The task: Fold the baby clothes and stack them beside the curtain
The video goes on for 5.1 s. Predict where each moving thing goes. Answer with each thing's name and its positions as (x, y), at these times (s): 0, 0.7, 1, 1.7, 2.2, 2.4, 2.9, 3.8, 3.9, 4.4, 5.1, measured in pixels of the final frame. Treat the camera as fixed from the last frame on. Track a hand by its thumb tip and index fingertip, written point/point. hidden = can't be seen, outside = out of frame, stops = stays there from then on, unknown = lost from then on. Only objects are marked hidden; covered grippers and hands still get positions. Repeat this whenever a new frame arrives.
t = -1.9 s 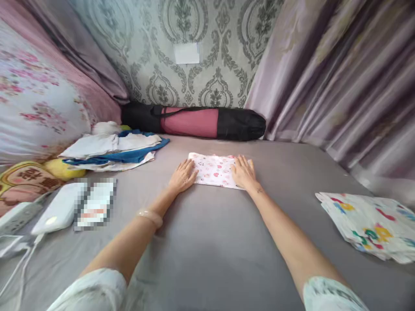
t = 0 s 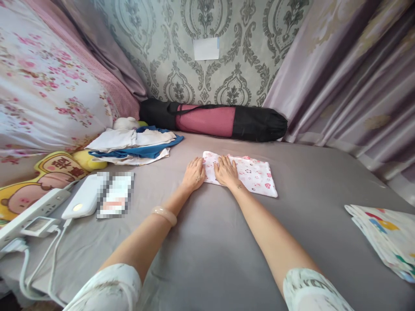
left hand: (203, 167)/(205, 160) (199, 166)/(200, 157) (199, 161)/(199, 156) (211, 169)/(212, 161) (214, 176)/(215, 165) (214, 175)/(215, 165) (215, 177)/(216, 166) (217, 164)/(218, 162) (218, 160)/(216, 164) (218, 161)/(218, 157) (219, 159)/(220, 155)
right hand: (216, 164)/(219, 157) (207, 163)/(209, 155) (202, 161)/(204, 153) (220, 162)/(222, 154) (227, 167)/(229, 160) (238, 165)/(240, 158) (245, 170)/(248, 162) (259, 165)/(258, 165) (261, 166)/(258, 165) (266, 166)/(262, 162) (266, 165)/(263, 159)

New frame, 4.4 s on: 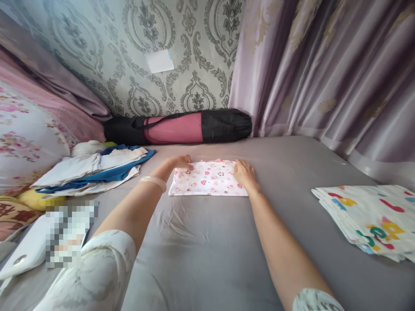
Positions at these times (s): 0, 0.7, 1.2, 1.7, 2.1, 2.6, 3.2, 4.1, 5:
pink patterned baby shirt: (209, 178) (209, 177) (206, 170) (211, 173) (208, 188) (205, 198) stops
left hand: (191, 169)/(192, 164) (190, 167)/(192, 162) (180, 160)/(179, 159) (184, 170)/(182, 168) (179, 195)/(183, 192) (157, 209)/(178, 194) (206, 194)/(207, 182) (205, 183)/(207, 174) (200, 182)/(198, 174)
right hand: (237, 165)/(235, 161) (237, 164)/(234, 158) (241, 152)/(240, 147) (244, 170)/(242, 166) (249, 188)/(235, 186) (258, 210)/(237, 204) (210, 191)/(210, 177) (208, 185)/(208, 173) (216, 182)/(219, 173)

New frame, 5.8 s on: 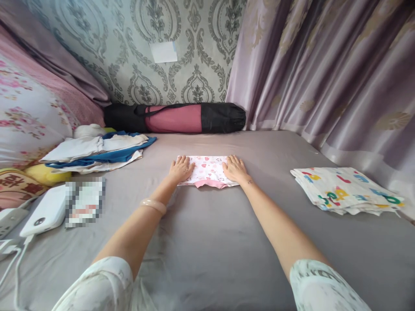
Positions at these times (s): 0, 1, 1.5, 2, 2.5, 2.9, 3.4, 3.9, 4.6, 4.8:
left hand: (193, 164)/(190, 159) (182, 172)/(181, 165) (182, 172)/(181, 165) (182, 172)/(180, 165) (182, 171)/(181, 165) (179, 171)/(179, 164) (175, 169)/(177, 164) (172, 168)/(174, 163) (173, 166)/(174, 161) (179, 169)/(180, 161)
right hand: (223, 164)/(227, 157) (225, 164)/(229, 156) (211, 167)/(213, 160) (198, 166)/(202, 159) (196, 167)/(201, 159) (190, 165)/(195, 158) (184, 161)/(190, 155) (184, 163)/(190, 158) (175, 163)/(176, 156) (189, 158)/(189, 151)

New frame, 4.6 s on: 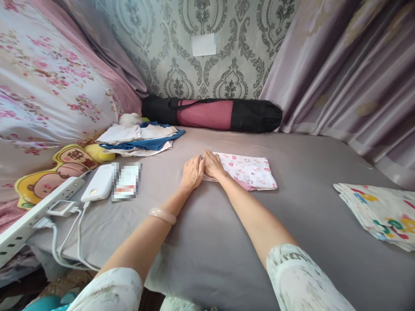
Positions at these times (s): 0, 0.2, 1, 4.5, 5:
pink patterned baby shirt: (239, 170) (239, 170) (239, 170) (247, 169) (332, 186)
left hand: (202, 161)/(202, 156) (208, 165)/(208, 157) (213, 171)/(214, 162) unknown
right hand: (203, 158)/(204, 151) (218, 155)/(218, 148) (238, 164)/(238, 156) (281, 167)/(285, 173) (391, 181)/(407, 188)

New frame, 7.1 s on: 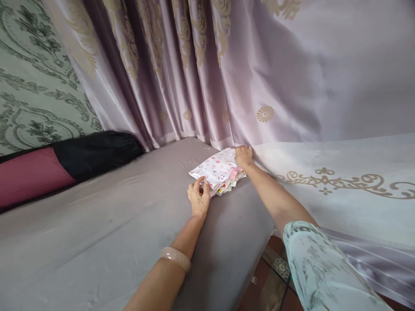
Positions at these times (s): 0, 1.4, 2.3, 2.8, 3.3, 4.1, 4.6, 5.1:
pink patterned baby shirt: (219, 168) (92, 250) stops
left hand: (207, 183)/(205, 178) (213, 189)/(216, 184) (143, 215)/(143, 202) (85, 243)/(83, 237) (73, 247)/(74, 240) unknown
right hand: (236, 153)/(234, 153) (210, 166)/(208, 164) (196, 178)/(193, 172) (191, 174)/(194, 172) unknown

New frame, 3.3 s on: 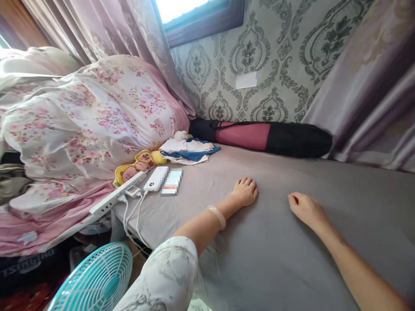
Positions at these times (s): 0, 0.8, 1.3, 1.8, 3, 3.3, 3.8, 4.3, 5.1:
plain white baby garment: (175, 145) (175, 145) (177, 145) (178, 142) (228, 151) (243, 164) (242, 182) (234, 182) (238, 187)
left hand: (258, 190)/(256, 186) (181, 151)/(183, 150) (173, 153)/(172, 149) (174, 143)/(172, 145) (240, 122)/(238, 124) (274, 139)/(267, 142) (290, 159)/(283, 164) (276, 162)/(276, 165) (258, 216)/(258, 216)

